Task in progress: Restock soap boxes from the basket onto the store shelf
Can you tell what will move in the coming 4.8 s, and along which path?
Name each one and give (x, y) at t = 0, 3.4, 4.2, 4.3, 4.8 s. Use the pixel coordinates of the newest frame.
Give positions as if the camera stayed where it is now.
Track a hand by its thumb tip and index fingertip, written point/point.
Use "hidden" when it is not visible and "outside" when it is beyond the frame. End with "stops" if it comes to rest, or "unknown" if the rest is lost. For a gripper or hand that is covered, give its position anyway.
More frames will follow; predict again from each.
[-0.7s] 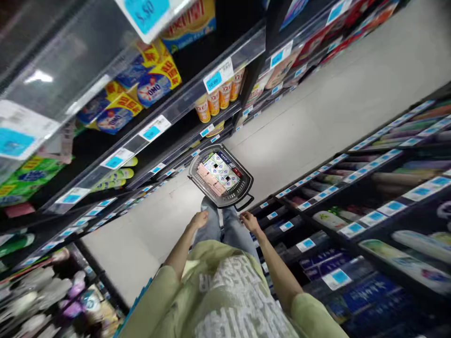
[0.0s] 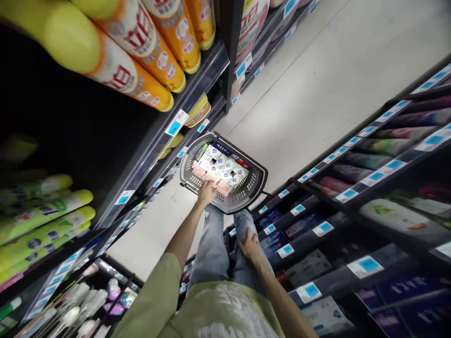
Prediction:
left hand: (216, 189)/(214, 182) outside outside outside outside
right hand: (241, 238)/(249, 228) outside unknown

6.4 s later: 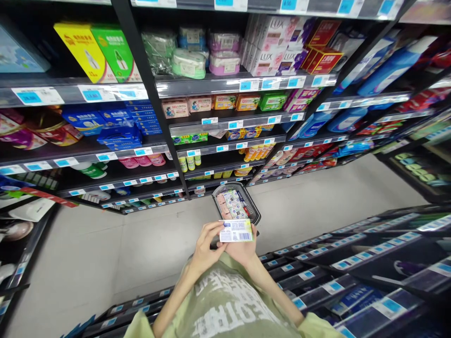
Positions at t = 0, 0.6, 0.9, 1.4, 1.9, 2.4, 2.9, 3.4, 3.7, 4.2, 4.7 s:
white and green soap box: (236, 230) (219, 225) (216, 222) (216, 223) (215, 224) (215, 227) (213, 228) (212, 224) (215, 228) (217, 230) (215, 227)
left hand: (223, 240)/(225, 227) (215, 234)/(209, 217) (211, 233)/(204, 216) (211, 233)/(203, 217) (210, 232)/(201, 222) (205, 226)/(203, 230) (203, 227)/(201, 226) (207, 232)/(201, 216) (207, 232)/(202, 218) stops
right hand: (250, 220)/(224, 215) (230, 220)/(229, 213) (230, 221)/(230, 212) (230, 222)/(230, 214) (227, 222)/(226, 214) (222, 225)/(225, 217) (221, 225)/(223, 218) (220, 227)/(225, 213) (221, 232)/(222, 219) stops

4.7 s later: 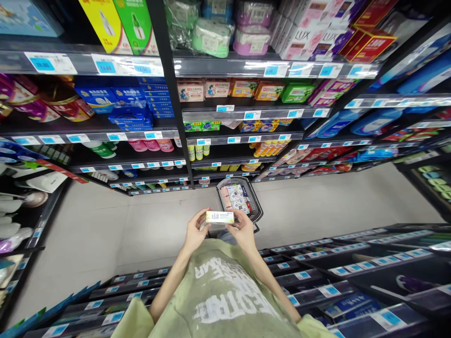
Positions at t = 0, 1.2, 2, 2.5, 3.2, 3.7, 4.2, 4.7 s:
white and green soap box: (220, 218) (219, 216) (237, 217) (234, 217) (233, 217) (234, 217) (233, 217) (223, 217)
left hand: (213, 223)/(209, 210) (218, 227)/(209, 206) (223, 229)/(218, 209) stops
right hand: (227, 225)/(229, 212) (222, 221)/(229, 207) (247, 213)/(226, 208) (242, 215)/(224, 208) (243, 215)/(224, 210) (243, 214)/(224, 210) (245, 213)/(225, 209) (228, 217)/(224, 209)

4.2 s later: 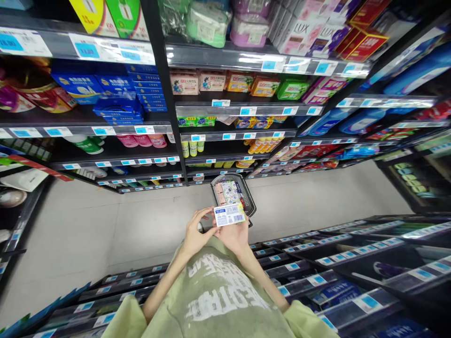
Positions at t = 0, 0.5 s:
white and green soap box: (229, 215) (219, 215)
right hand: (241, 211)/(221, 207) (224, 216)/(220, 207)

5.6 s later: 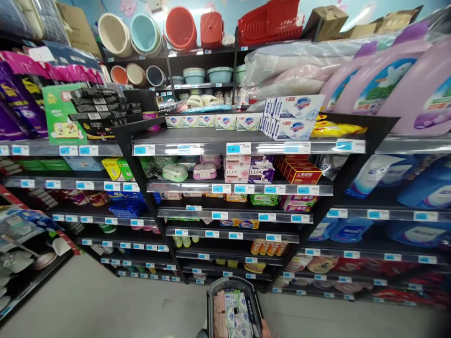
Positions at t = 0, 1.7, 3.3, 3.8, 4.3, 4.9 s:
white and green soap box: hidden hidden (256, 325) (258, 327) (262, 332) outside

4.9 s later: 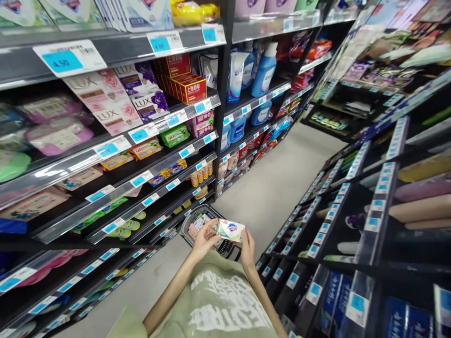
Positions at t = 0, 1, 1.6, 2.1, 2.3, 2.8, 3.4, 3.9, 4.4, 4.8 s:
white and green soap box: (230, 230) (237, 239) (252, 248) (249, 249) (244, 247) (231, 245) (229, 240) (233, 245) stops
left hand: (221, 234)/(218, 219) (234, 253)/(229, 234) (235, 257)/(230, 232) (237, 261)/(232, 233) (234, 258)/(229, 232) (233, 257)/(231, 232) (228, 251)/(221, 229) (219, 255)/(212, 229) stops
right hand: (243, 229)/(238, 223) (247, 238)/(234, 227) (267, 245)/(239, 229) (265, 244)/(237, 229) (261, 241)/(235, 230) (236, 242)/(232, 231) (246, 237)/(239, 229) (240, 261)/(244, 234) stops

